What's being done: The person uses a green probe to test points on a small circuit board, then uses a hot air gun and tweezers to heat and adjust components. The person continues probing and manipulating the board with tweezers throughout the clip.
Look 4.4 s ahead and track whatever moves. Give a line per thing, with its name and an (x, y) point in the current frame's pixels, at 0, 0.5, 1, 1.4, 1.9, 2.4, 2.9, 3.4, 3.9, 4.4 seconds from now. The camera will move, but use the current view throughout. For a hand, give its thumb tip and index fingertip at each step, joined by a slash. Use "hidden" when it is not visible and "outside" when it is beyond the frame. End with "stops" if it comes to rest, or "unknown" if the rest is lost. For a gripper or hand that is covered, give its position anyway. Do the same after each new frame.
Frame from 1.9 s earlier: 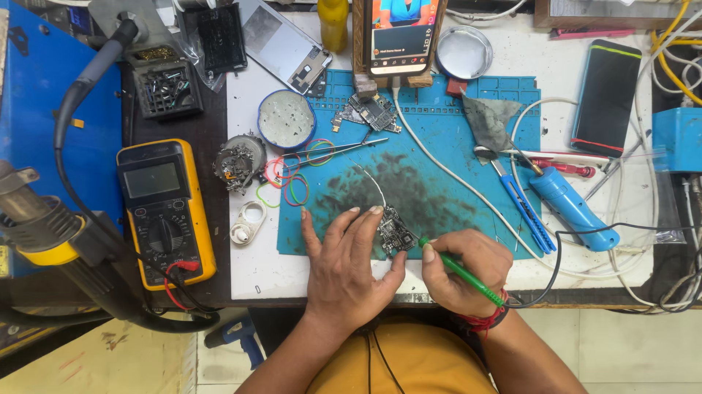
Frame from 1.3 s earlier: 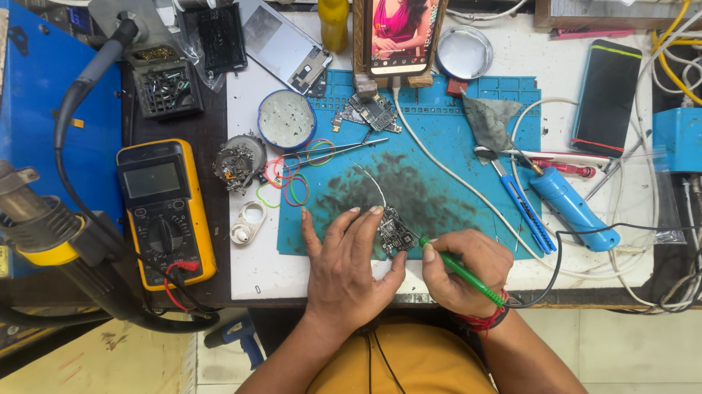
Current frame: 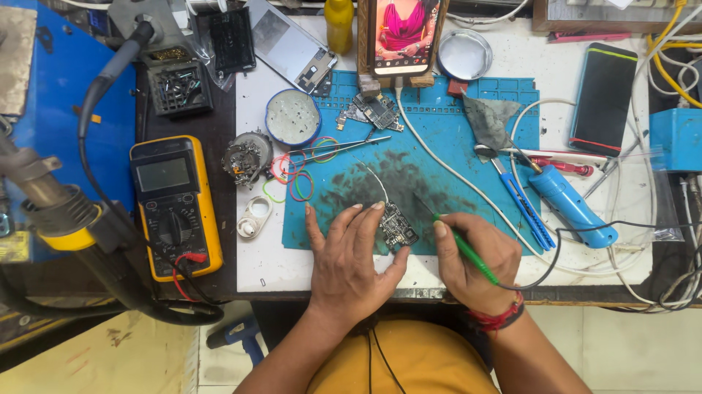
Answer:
green probe with black cable: (460, 244) (479, 242) (460, 257) (454, 257) (453, 257) stops
left hand: (404, 251)/(378, 206) (388, 252)/(373, 201) (388, 248)/(373, 201) stops
right hand: (439, 222)/(445, 219) (458, 222)/(462, 213) (437, 235)/(444, 239) (431, 238)/(438, 242) stops

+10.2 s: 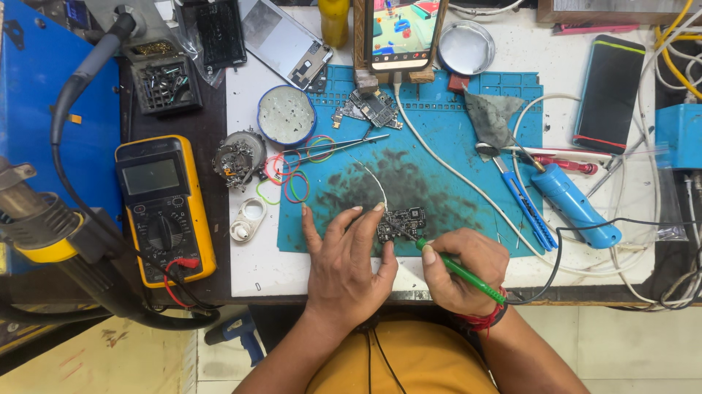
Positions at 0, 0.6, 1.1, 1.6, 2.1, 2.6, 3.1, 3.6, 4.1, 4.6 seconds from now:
green probe with black cable: (453, 267) (453, 266) (454, 265) (455, 267) (455, 265) (458, 265) (481, 244) (485, 249) (497, 242) (461, 236)
left hand: (389, 247)/(378, 205) (389, 246)/(378, 205) (390, 246)/(378, 205) (389, 246)/(377, 205) (390, 246)/(378, 205) (389, 247)/(377, 206) (404, 248)/(374, 198) (406, 251)/(380, 196) (400, 250)/(379, 201) (401, 249)/(378, 197)
right hand: (429, 245)/(438, 248) (429, 243)/(437, 247) (429, 243)/(436, 247) (429, 244)/(438, 247) (431, 244)/(438, 248) (434, 243)/(441, 247) (463, 227)/(469, 217) (463, 224)/(466, 230) (473, 219)/(475, 226) (433, 222)/(445, 212)

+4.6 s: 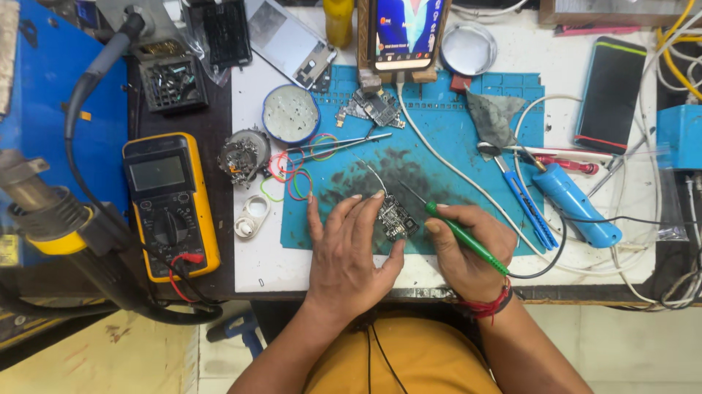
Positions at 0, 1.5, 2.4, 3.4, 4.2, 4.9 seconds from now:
green probe with black cable: (458, 232) (460, 245) stops
right hand: (431, 219)/(443, 208) (433, 223)/(439, 231) stops

